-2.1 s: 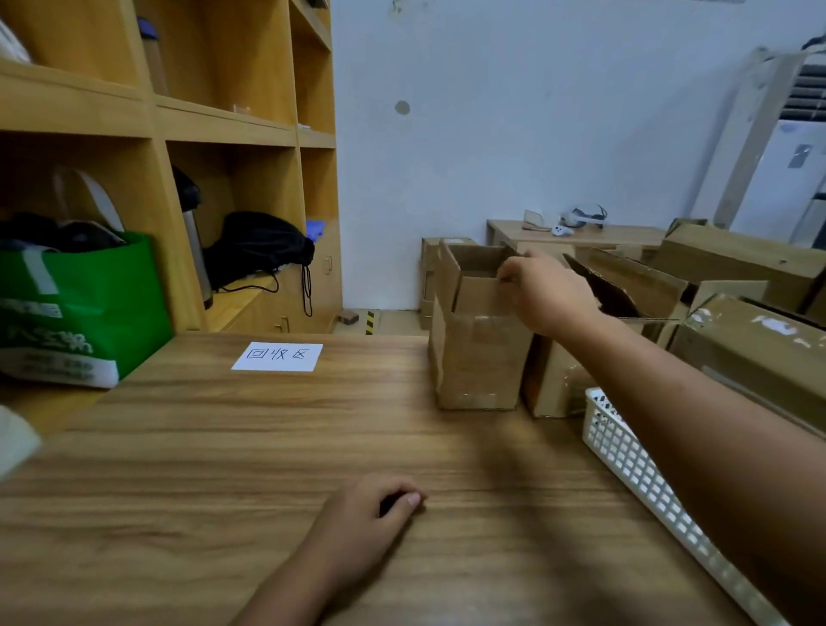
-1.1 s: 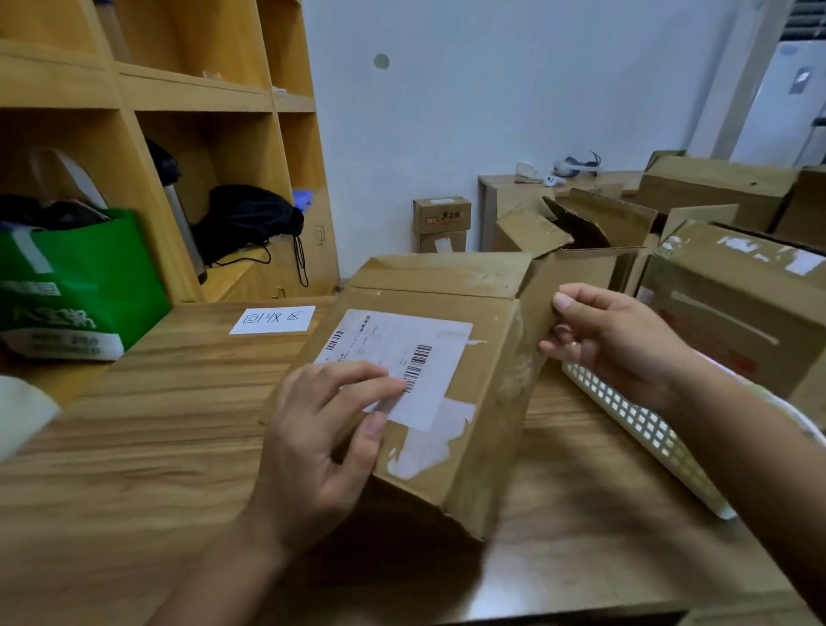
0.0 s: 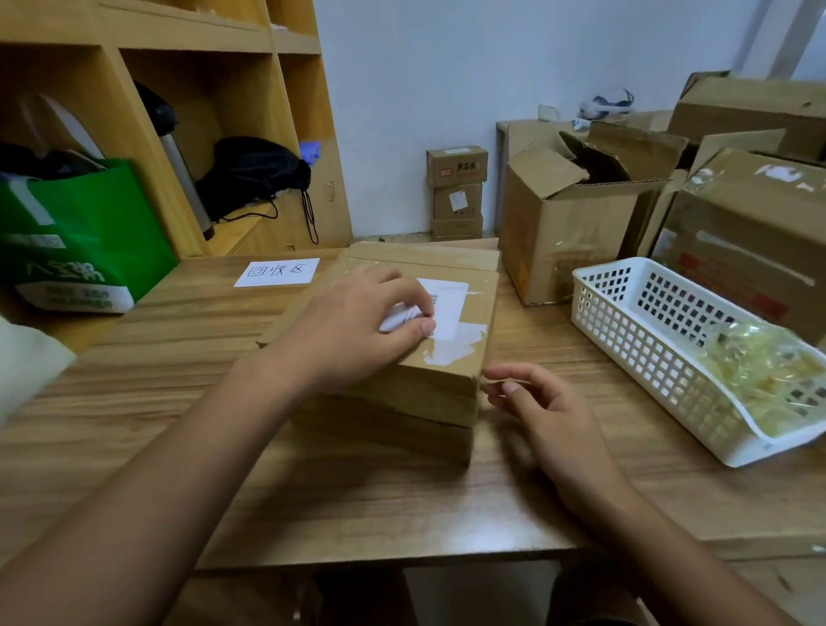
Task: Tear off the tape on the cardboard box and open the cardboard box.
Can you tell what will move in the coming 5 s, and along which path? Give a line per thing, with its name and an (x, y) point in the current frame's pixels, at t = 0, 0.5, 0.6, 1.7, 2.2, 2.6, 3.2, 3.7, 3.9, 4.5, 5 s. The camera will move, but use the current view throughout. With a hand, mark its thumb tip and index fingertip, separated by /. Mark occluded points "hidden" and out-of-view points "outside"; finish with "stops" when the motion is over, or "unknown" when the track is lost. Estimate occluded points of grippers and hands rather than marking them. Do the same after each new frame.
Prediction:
small cardboard box with white shipping label: (394, 342) (390, 342) (391, 342) hidden (407, 342) (421, 345) stops
left hand: (430, 318)/(431, 314) (430, 315)/(456, 292) (430, 315)/(458, 292) unknown
right hand: (506, 384)/(485, 373) (502, 377)/(484, 366) (501, 378)/(484, 370) (499, 384)/(485, 380) (505, 386)/(485, 371) (505, 400)/(485, 385) (508, 375)/(490, 357) (513, 370)/(495, 352) (512, 371)/(492, 355) (511, 371)/(493, 363) (510, 368)/(499, 339)

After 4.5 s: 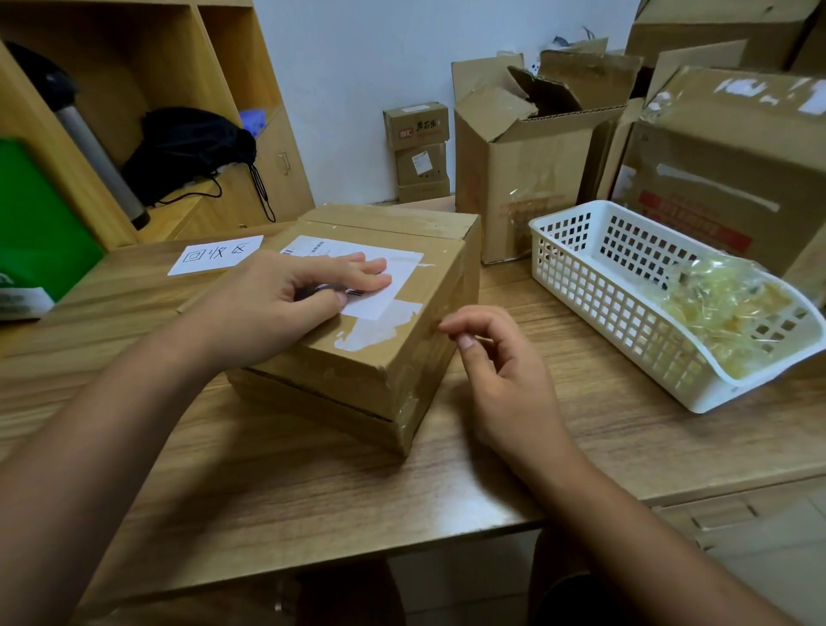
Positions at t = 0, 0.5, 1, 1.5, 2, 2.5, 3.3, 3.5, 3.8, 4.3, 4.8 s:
strip of clear yellowish packing tape: (422, 365) (422, 365) (422, 365) (422, 365) (422, 365) (422, 365) (432, 351) (435, 349) (446, 345) (447, 333) (441, 360)
left hand: (339, 293)/(388, 277) (340, 293)/(387, 273) (339, 290)/(388, 271) (339, 286)/(388, 268) (340, 287)/(388, 269) (340, 289)/(392, 275) (338, 287)/(388, 275) (339, 288)/(391, 277) (339, 289)/(389, 278) (339, 281)/(387, 269) (340, 274)/(394, 266)
right hand: (463, 338)/(441, 330) (461, 334)/(446, 303) (452, 315)/(449, 290) (469, 319)/(465, 283) (453, 311)/(455, 307) (466, 331)/(470, 332) (468, 317)/(464, 311) (469, 323)/(465, 323) (466, 343)/(465, 343) (458, 325)/(457, 319) (446, 377)/(453, 386)

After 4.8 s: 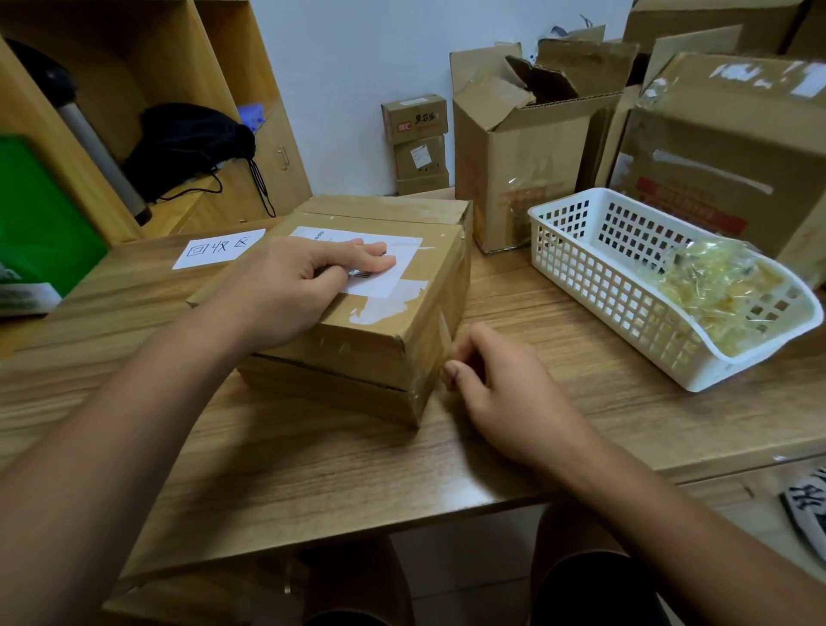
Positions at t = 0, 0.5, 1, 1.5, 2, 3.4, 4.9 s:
small cardboard box with white shipping label: (361, 303) (348, 297) (349, 296) (352, 292) (358, 291) (375, 290) (377, 290)
strip of clear yellowish packing tape: (444, 338) (450, 318) (459, 355) (482, 321) (487, 324) (506, 326) (484, 343)
left hand: (344, 260)/(396, 253) (356, 255)/(396, 245) (357, 246)/(400, 243) (393, 235)/(399, 227) (441, 296)/(425, 233) (424, 318)/(413, 236) (425, 314)/(412, 238)
right hand: (448, 361)/(455, 369) (459, 318)/(475, 308) (472, 364)/(469, 355) (476, 326)/(472, 300) (489, 322)/(475, 310) (493, 327)/(500, 328) (478, 327)/(486, 331)

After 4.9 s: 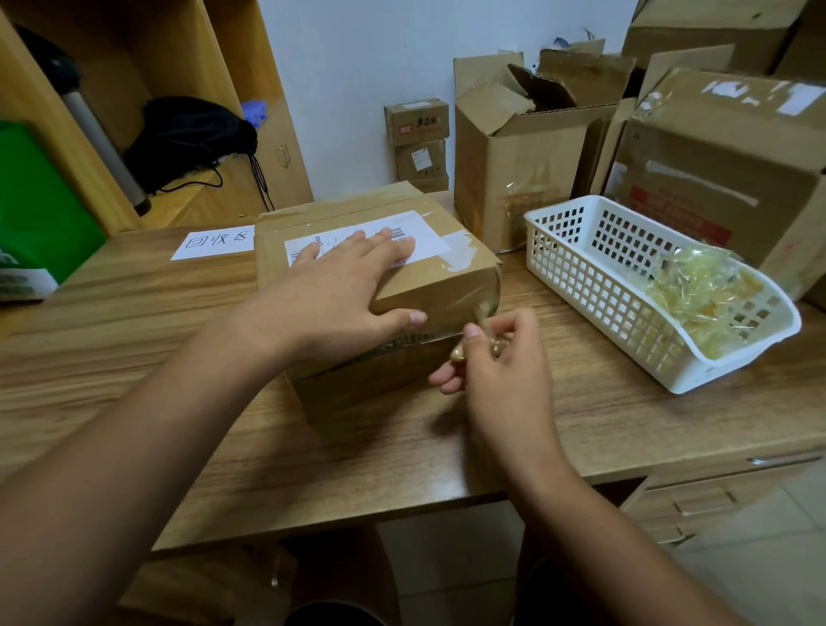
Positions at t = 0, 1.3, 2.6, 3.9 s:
small cardboard box with white shipping label: (376, 285) (382, 284) (399, 281) (397, 281)
strip of clear yellowish packing tape: (478, 339) (411, 330) (448, 342) (466, 312)
left hand: (421, 310)/(411, 236) (430, 308)/(416, 234) (418, 290)/(416, 236) (424, 284)/(414, 235)
right hand: (473, 324)/(480, 327) (396, 349)/(396, 387) (448, 381)/(432, 355) (447, 323)/(466, 329)

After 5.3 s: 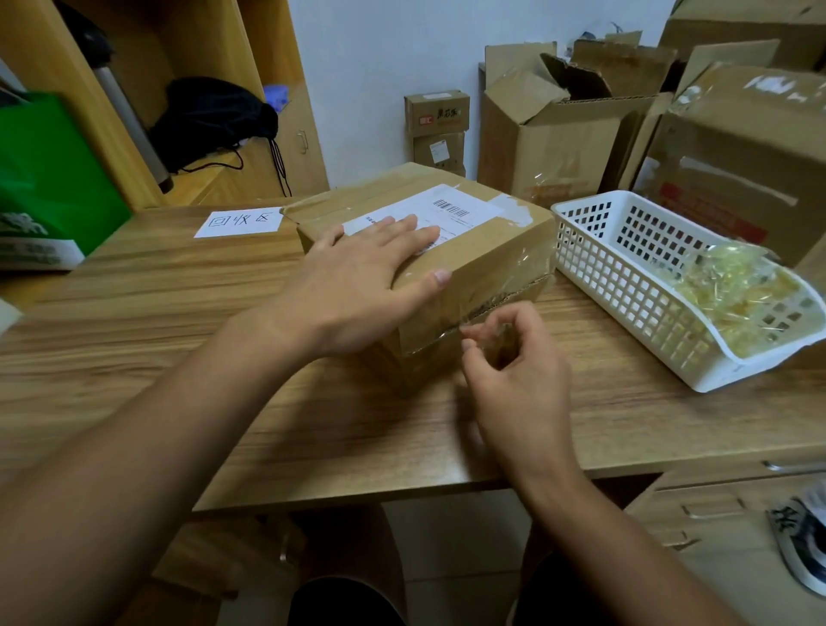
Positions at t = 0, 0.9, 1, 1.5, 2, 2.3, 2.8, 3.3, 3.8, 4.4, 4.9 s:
small cardboard box with white shipping label: (426, 267) (414, 272) (416, 271) (410, 270) (390, 281) stops
strip of clear yellowish packing tape: (483, 325) (484, 324) (488, 328) (463, 373) (541, 324) (558, 336) (532, 332) (446, 370) (485, 351) (433, 362) (426, 392)
left hand: (442, 267)/(439, 224) (434, 321)/(441, 228) (439, 315)/(442, 227) (475, 310)/(447, 223) (474, 297)/(453, 243) (481, 294)/(451, 243) (486, 289)/(448, 244) (480, 269)/(440, 239) (465, 285)/(448, 226) stops
right hand: (466, 341)/(479, 338) (477, 321)/(473, 323) (480, 324)/(477, 328) (444, 380)/(454, 394) (522, 323)/(550, 341) (521, 328)/(551, 322) (523, 335)/(519, 327) (456, 422)/(441, 414) (480, 361)/(481, 334) (437, 405)/(421, 372) (412, 407)/(447, 388)

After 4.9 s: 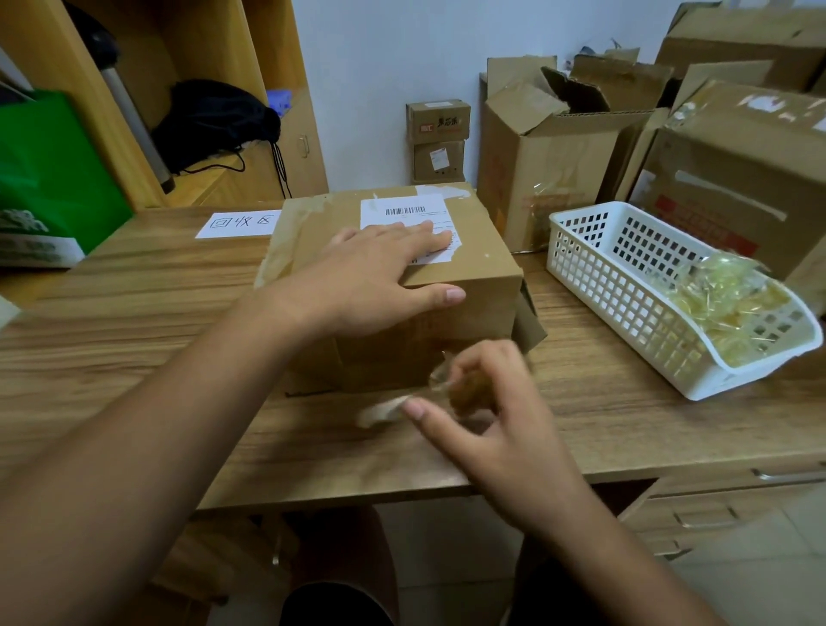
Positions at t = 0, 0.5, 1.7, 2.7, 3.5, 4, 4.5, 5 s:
strip of clear yellowish packing tape: (426, 394) (470, 339) (484, 358) (460, 332) (662, 274) (737, 287) (708, 310) (710, 300)
left hand: (464, 287)/(452, 230) (465, 287)/(453, 229) (465, 353)/(461, 349) (452, 321)/(447, 317) (406, 262)/(405, 234) (404, 272)/(413, 253) (405, 272)/(407, 256) (404, 292)/(408, 265)
right hand: (413, 408)/(447, 391) (500, 335)/(505, 359) (498, 386)/(479, 336) (551, 372)/(543, 281) (693, 288)/(713, 254) (784, 286)/(772, 256) (744, 321)/(710, 304) (733, 292)/(754, 268)

